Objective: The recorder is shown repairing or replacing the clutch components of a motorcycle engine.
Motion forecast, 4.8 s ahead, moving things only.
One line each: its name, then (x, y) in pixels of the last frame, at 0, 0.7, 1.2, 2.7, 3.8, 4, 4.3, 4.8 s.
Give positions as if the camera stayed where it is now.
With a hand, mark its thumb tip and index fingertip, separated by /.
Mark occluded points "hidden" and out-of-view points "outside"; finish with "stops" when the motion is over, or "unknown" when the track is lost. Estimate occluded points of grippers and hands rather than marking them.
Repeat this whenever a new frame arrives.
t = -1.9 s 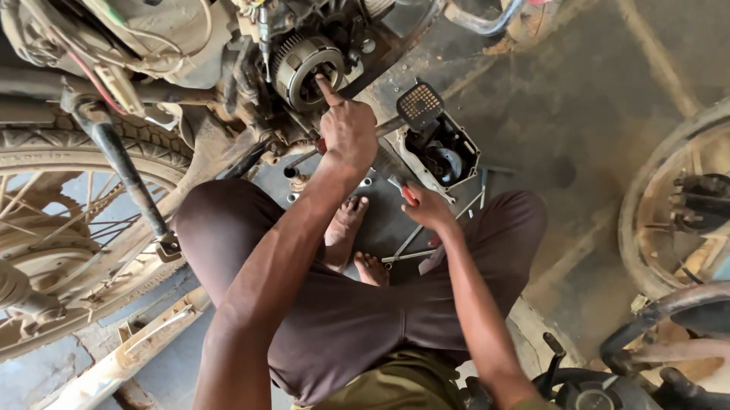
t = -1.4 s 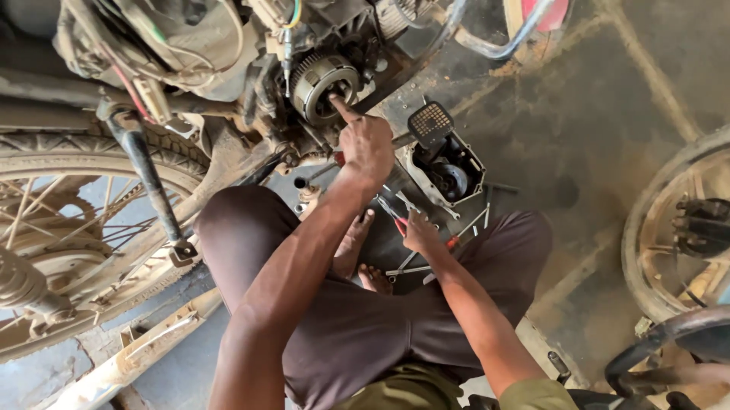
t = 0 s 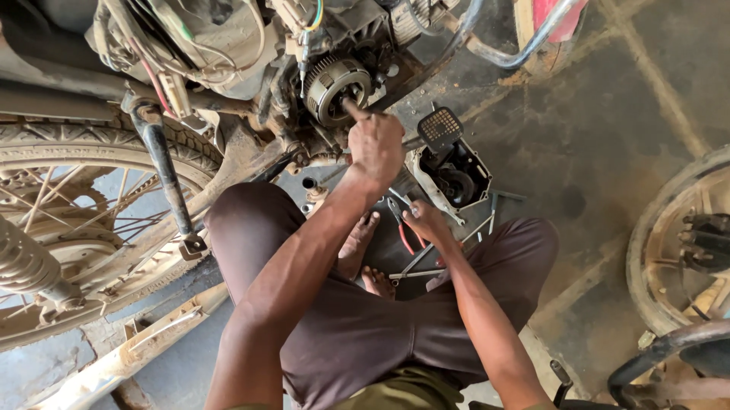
small red-handled circlip pliers: (348, 158) hidden hidden hidden hidden (363, 191) (390, 220) (403, 212)
left hand: (381, 137)/(381, 132) (375, 138)/(381, 139) (380, 140)/(381, 142) (372, 143)/(374, 142) (388, 111)/(373, 116) (404, 105)/(372, 123) (373, 107)/(361, 110) (403, 127)/(364, 106)
right hand: (404, 215)/(411, 209) (403, 214)/(411, 206) (405, 213)/(410, 205) (403, 209)/(410, 201) (359, 179)/(362, 147) (353, 210)/(355, 185) (392, 245)/(395, 240) (406, 218)/(416, 223)

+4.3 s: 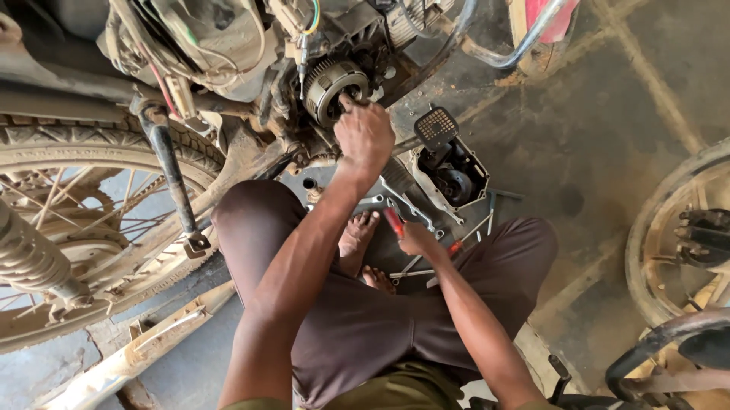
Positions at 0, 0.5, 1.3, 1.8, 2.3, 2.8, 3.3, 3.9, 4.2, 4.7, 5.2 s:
small red-handled circlip pliers: (392, 218) (406, 210) (408, 204) (410, 198) stops
round clutch hub and plate assembly: (340, 96) (340, 96) (340, 96) (333, 85) (332, 84) (331, 80) (331, 75) stops
left hand: (372, 104)/(360, 108) (402, 124)/(363, 104) (313, 88)/(294, 82) (315, 111)/(303, 108) (315, 118)/(299, 111) (308, 119)/(298, 118) (307, 123)/(301, 119) (309, 124)/(304, 117) (308, 125)/(297, 122) (313, 99)/(312, 66) (310, 85)/(295, 57)
right hand: (395, 243)/(398, 238) (409, 216)/(419, 221) (330, 95)/(341, 113) (333, 93)/(338, 104) (330, 91)/(338, 96) (327, 91)/(341, 83) (328, 98)/(331, 80) (333, 95)/(332, 79) (329, 96)/(337, 83) (327, 92)/(337, 80) (322, 92)/(335, 82)

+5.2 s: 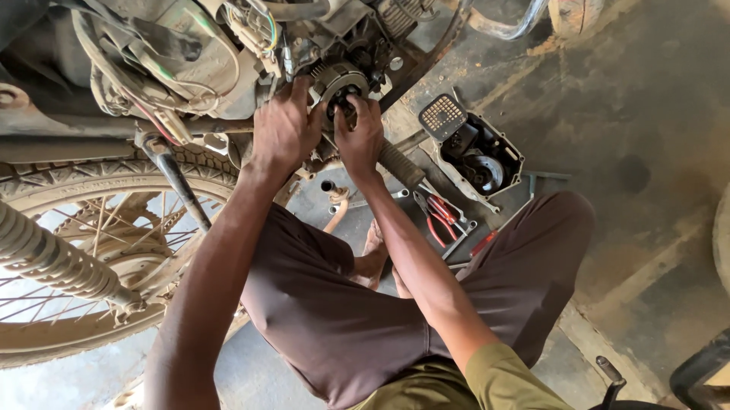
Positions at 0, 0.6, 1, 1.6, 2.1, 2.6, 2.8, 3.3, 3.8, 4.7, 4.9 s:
left hand: (321, 105)/(304, 80) (320, 106)/(304, 82) (320, 105)/(304, 81) (324, 112)/(322, 79) (320, 110)/(307, 83) (322, 103)/(305, 82) (323, 102)/(309, 86) (322, 97)/(313, 91) (320, 97)/(311, 81) stops

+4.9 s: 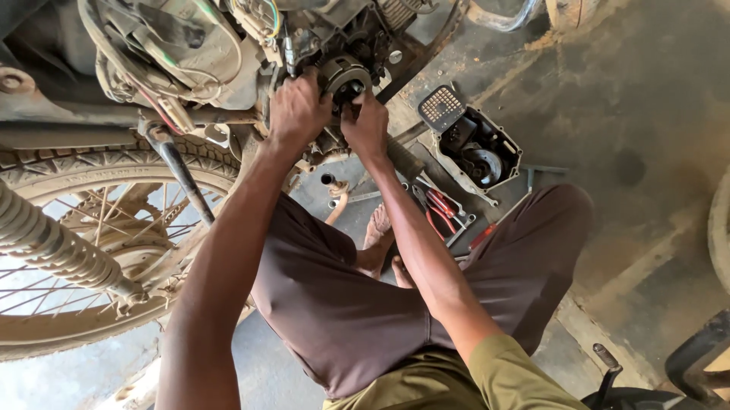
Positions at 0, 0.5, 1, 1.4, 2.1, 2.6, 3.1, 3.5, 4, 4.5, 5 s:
round clutch hub and plate assembly: (347, 85) (349, 84) (350, 85) (348, 83) (353, 80) (350, 80) (350, 83) (353, 83) (352, 88) (355, 99) (365, 113)
left hand: (329, 93)/(311, 76) (326, 95)/(311, 69) (334, 100)/(321, 71) (329, 105)/(316, 70) (335, 100)/(320, 68) (333, 97)/(318, 67) (334, 95)/(315, 71) (333, 95)/(318, 71) (334, 102)/(322, 76) (337, 114)/(333, 86) (341, 137)/(355, 105)
right hand: (346, 106)/(353, 90) (348, 103)/(354, 98) (349, 102)/(357, 97) (346, 103)/(355, 100) (350, 100)/(359, 97) (350, 98)/(358, 97) (349, 101)/(354, 99) (350, 104)/(356, 104) (353, 105)/(358, 99) (355, 111)/(357, 108) (398, 104)/(367, 125)

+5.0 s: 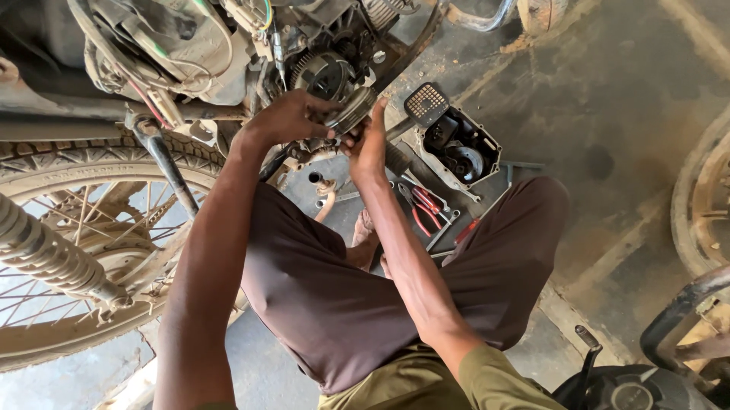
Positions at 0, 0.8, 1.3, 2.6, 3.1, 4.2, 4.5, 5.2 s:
round clutch hub and plate assembly: (352, 113) (409, 147) (437, 177) (444, 177) (472, 174) (466, 131) (431, 121) (426, 140)
thin metal washer: hidden (410, 146) (437, 180) (446, 177) (410, 117) hidden hidden hidden
left hand: (330, 136)/(342, 105) (393, 134)/(375, 123) (425, 180)/(418, 149) (440, 173)/(444, 159) (398, 118)/(396, 108) (413, 135)/(430, 139) (374, 90)/(428, 97) (398, 129)/(403, 128)
right hand: (384, 104)/(354, 124) (440, 155)/(425, 147) (458, 186)/(445, 164) (470, 179)/(458, 168) (481, 177)/(480, 167) (468, 154)/(487, 136) (442, 158)/(433, 130) (454, 135)/(447, 125)

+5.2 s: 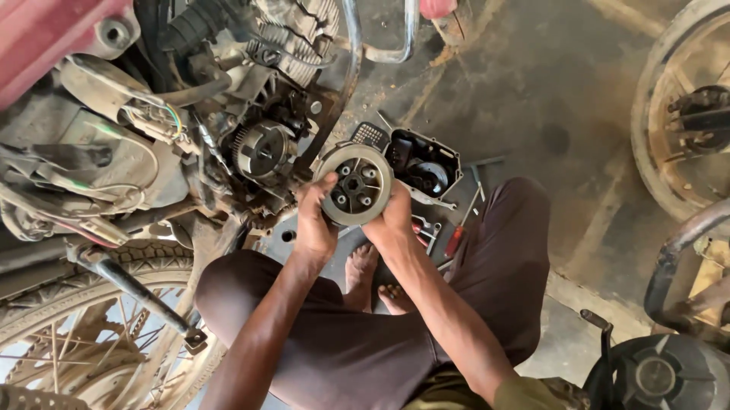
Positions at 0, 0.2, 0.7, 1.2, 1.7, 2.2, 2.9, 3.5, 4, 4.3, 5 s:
round clutch hub and plate assembly: (354, 184) (349, 178) (250, 156) (237, 162) (220, 168) (203, 165) (203, 163) (202, 163) (203, 160) (201, 162) (229, 157)
left hand: (321, 185)/(328, 179) (318, 178)/(330, 163) (210, 165)/(221, 140) (195, 172)/(207, 148) (175, 178)/(187, 155) (151, 178)/(167, 146) (152, 175)/(164, 152) (152, 175)/(164, 150) (155, 174)/(167, 149) (151, 175)/(162, 150) (179, 164)/(192, 138)
right hand: (378, 171)/(368, 164) (387, 167)/(377, 162) (427, 155)/(402, 146) (403, 159)/(402, 161) (412, 125)/(413, 128) (280, 164)/(279, 152) (284, 179)/(277, 173) (271, 173)/(257, 162) (264, 171)/(258, 162) (282, 175)/(270, 165) (405, 147)/(407, 146)

